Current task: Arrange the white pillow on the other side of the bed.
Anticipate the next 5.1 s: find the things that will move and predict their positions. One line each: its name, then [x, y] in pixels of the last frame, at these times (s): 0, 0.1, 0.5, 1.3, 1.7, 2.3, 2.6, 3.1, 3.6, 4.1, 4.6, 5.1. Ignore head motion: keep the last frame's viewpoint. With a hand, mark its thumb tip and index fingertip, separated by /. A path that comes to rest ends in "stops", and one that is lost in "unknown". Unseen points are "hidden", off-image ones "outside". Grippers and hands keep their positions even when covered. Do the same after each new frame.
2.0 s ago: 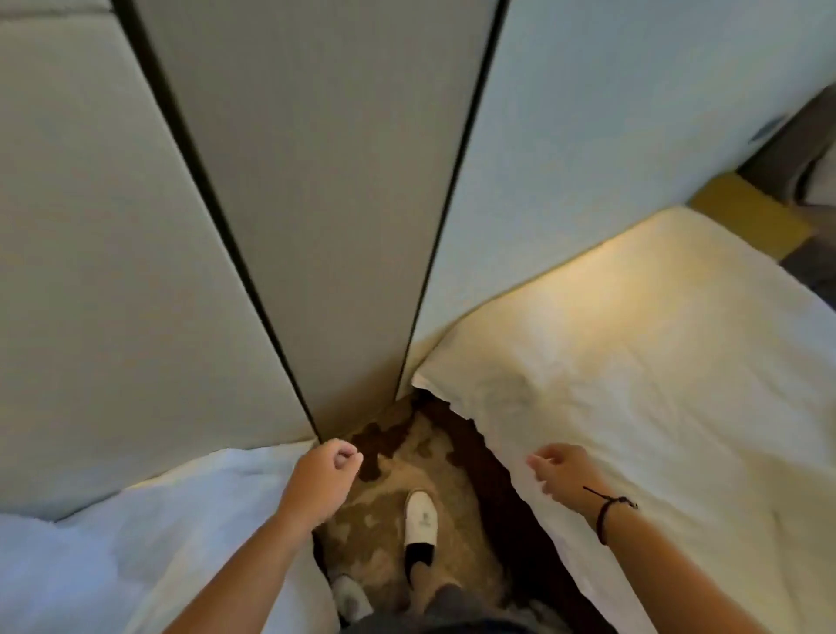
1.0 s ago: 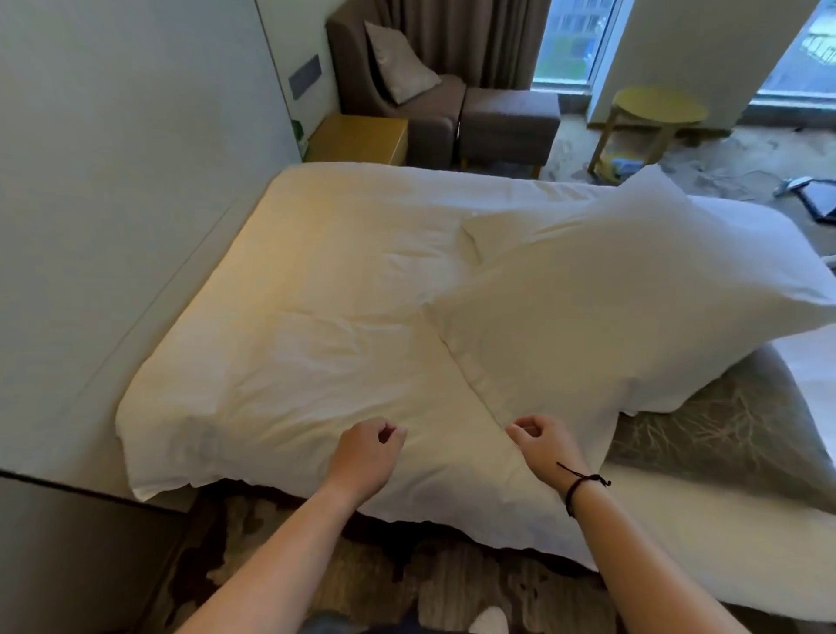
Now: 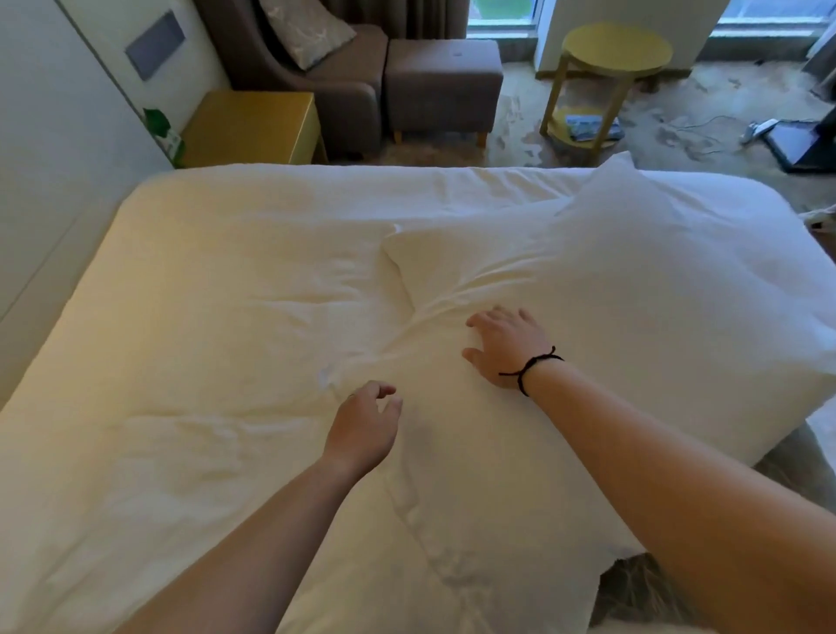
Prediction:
large white pillow: [594, 366] [584, 362] [592, 379] [615, 399] [562, 423] [268, 458] [145, 512] [179, 487] [175, 477] [94, 391] [134, 349] [134, 330]
left hand: [396, 395]/[394, 391] [405, 368]/[402, 363] [450, 340]/[424, 330] [470, 389]/[448, 406] [415, 427]/[388, 460] outside outside outside outside outside outside outside
right hand: [462, 348]/[468, 322] [457, 338]/[464, 304] [493, 328]/[493, 333] [536, 361]/[531, 337] [498, 373]/[521, 367] outside/[21, 439] outside outside outside outside outside outside

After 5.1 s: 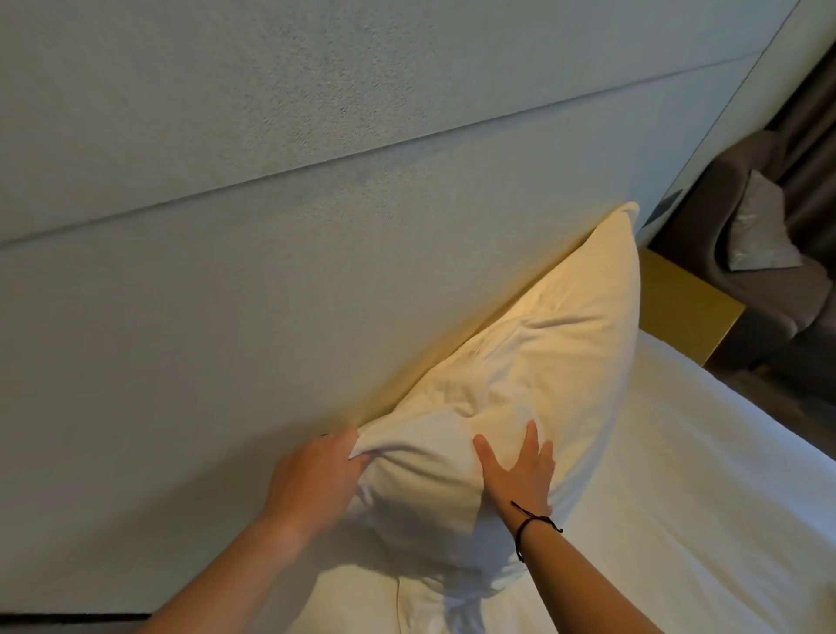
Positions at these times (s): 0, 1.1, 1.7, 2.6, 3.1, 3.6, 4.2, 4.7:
large white pillow: [503, 418] [467, 412] stops
left hand: [373, 448]/[344, 461] outside outside outside outside outside/[675, 591] outside outside
right hand: [478, 437]/[529, 422] outside outside outside outside outside outside outside

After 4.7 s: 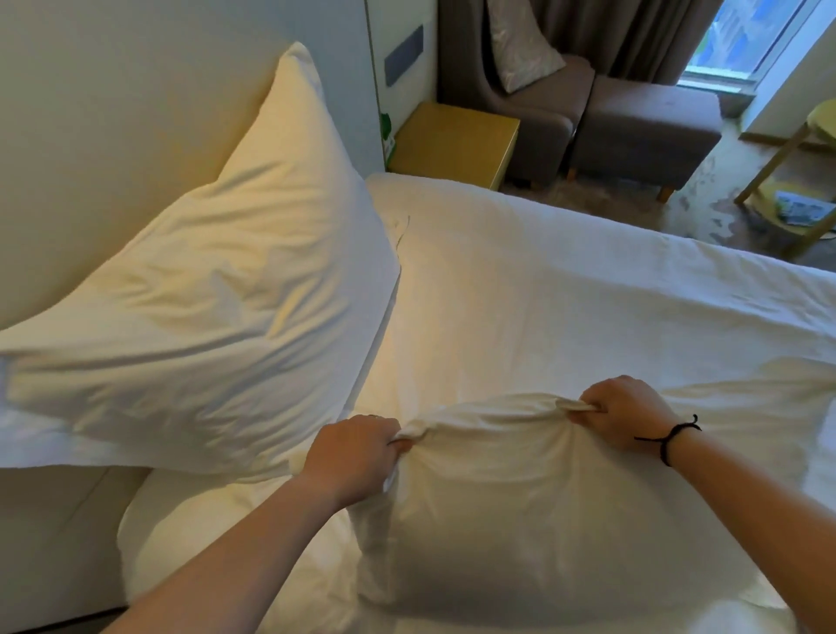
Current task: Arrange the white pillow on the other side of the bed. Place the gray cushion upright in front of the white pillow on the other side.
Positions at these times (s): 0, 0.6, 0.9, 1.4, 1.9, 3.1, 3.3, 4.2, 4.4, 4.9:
small white pillow: [575, 503] [367, 321] [378, 329] [359, 340] [378, 338] [375, 346] stops
gray branch-patterned cushion: [819, 575] [819, 575] [819, 575] [819, 575] [819, 575] outside outside [651, 497] [599, 490] [581, 499]
left hand: [404, 434]/[375, 451] [284, 397]/[274, 425] [310, 417]/[288, 396] [223, 386]/[206, 412] [270, 424]/[276, 392] outside/[708, 619] outside/[708, 632] [778, 542]/[697, 449] [645, 602]/[603, 476] [553, 551]/[525, 565]
right hand: [563, 406]/[607, 423] [309, 342]/[344, 308] [321, 350]/[365, 325] [275, 371]/[340, 345] [297, 398]/[328, 360] outside outside [661, 515]/[699, 463] [584, 558]/[595, 494] [633, 421]/[631, 420]

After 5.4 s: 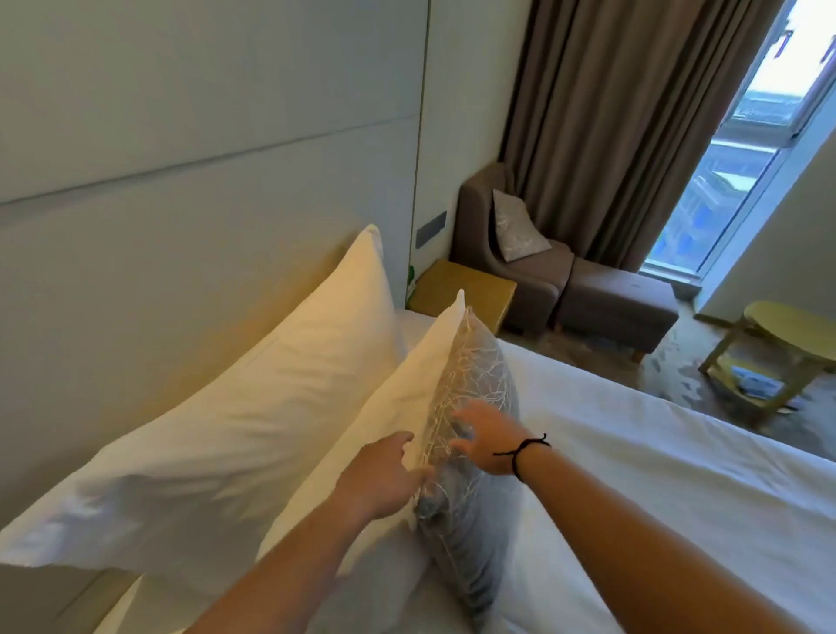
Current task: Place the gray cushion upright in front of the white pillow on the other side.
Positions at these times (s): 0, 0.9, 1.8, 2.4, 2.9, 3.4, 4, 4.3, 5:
large white pillow: [261, 431] [261, 431] [263, 407] [277, 397] [271, 370] [268, 373] [257, 384] [262, 376] [300, 360]
gray branch-patterned cushion: [470, 457] [453, 406] stops
left hand: [436, 466]/[416, 430] [215, 453]/[213, 432] [107, 475]/[120, 431] [200, 439]/[162, 451] [189, 385]/[155, 381] [159, 369]/[125, 405] [41, 427]/[32, 426] [42, 446]/[38, 423] [328, 273]/[328, 269]
right hand: [449, 440]/[450, 413] [335, 437]/[326, 421] [257, 365]/[242, 366] [319, 316]/[320, 320] [328, 271]/[333, 270] [284, 317]/[315, 294] [225, 377]/[251, 346] [222, 379]/[246, 348] [320, 330]/[356, 321]

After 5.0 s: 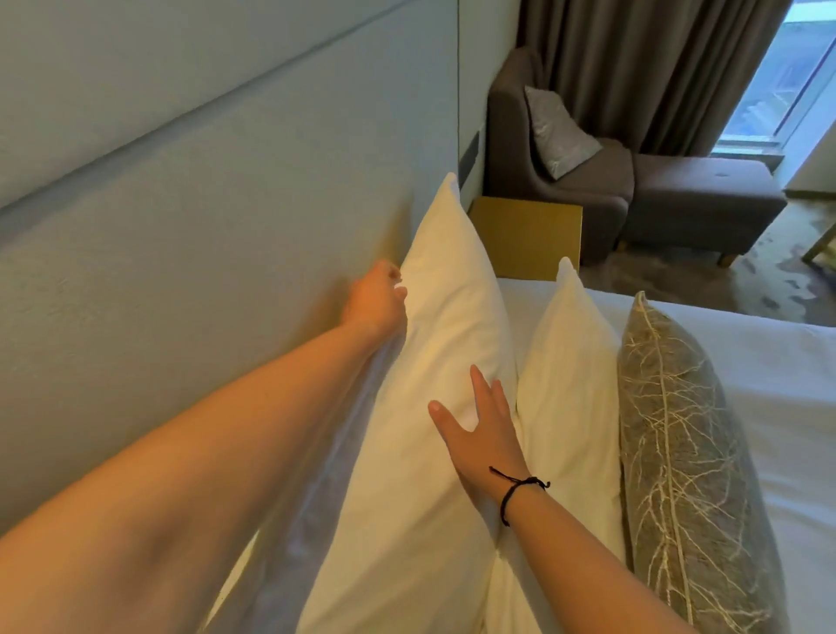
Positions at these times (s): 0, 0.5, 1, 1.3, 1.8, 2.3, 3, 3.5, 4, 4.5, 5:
large white pillow: [405, 451] [401, 446] [371, 528] stops
small white pillow: [564, 444] [564, 444] [574, 536] [582, 569] outside outside [581, 614] [548, 490] [536, 489] [577, 462] [577, 462]
gray branch-patterned cushion: [692, 477] [692, 477] [692, 477] [692, 477] [692, 477] [692, 477] [721, 556] [737, 536] [730, 527] [720, 539] [629, 476]
left hand: [399, 287]/[395, 279] [374, 286]/[384, 277] outside outside outside outside [539, 555]/[530, 522] [565, 348]/[545, 319] [533, 300]/[530, 289] [700, 513]/[669, 538] [621, 466]/[588, 505]
right hand: [431, 403]/[473, 362] [450, 440]/[458, 391] [569, 470]/[528, 456] [573, 445]/[574, 447] [549, 464]/[545, 464] [499, 490]/[506, 496] [640, 488]/[675, 407] [681, 514]/[723, 430] [680, 517]/[711, 434] [745, 504]/[746, 477] [649, 471]/[637, 456]

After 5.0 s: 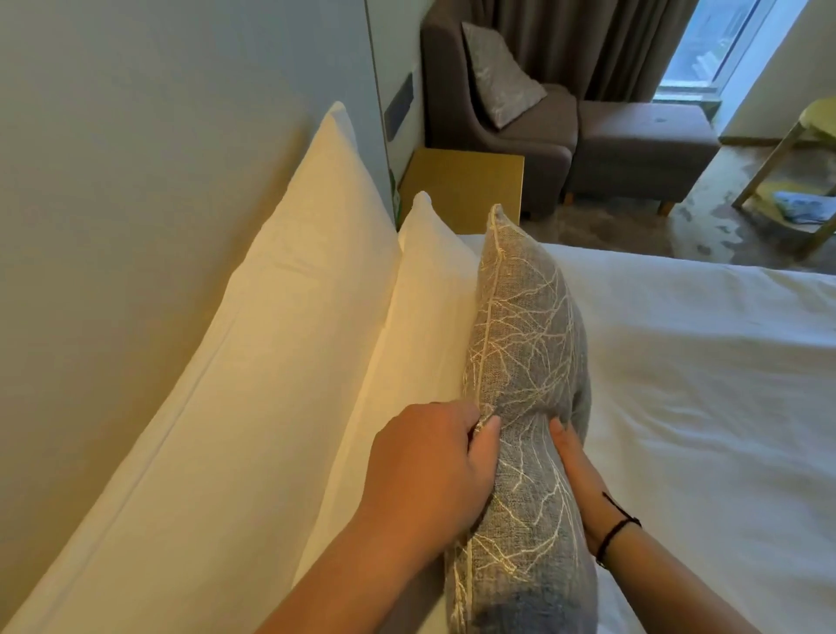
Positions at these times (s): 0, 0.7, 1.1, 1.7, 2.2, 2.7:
large white pillow: [255, 412] [255, 412] [255, 412] [277, 419] [246, 487] outside
small white pillow: [405, 379] [417, 512] [402, 625] [406, 611] stops
gray branch-patterned cushion: [522, 425] [540, 446] [560, 473] [560, 483] [559, 500] [564, 518]
left hand: [499, 417]/[464, 460] outside outside outside outside outside
right hand: [550, 418]/[549, 404] [574, 497]/[587, 456] [484, 577]/[573, 480] [474, 585]/[560, 484] [468, 605]/[562, 490] outside/[578, 533]

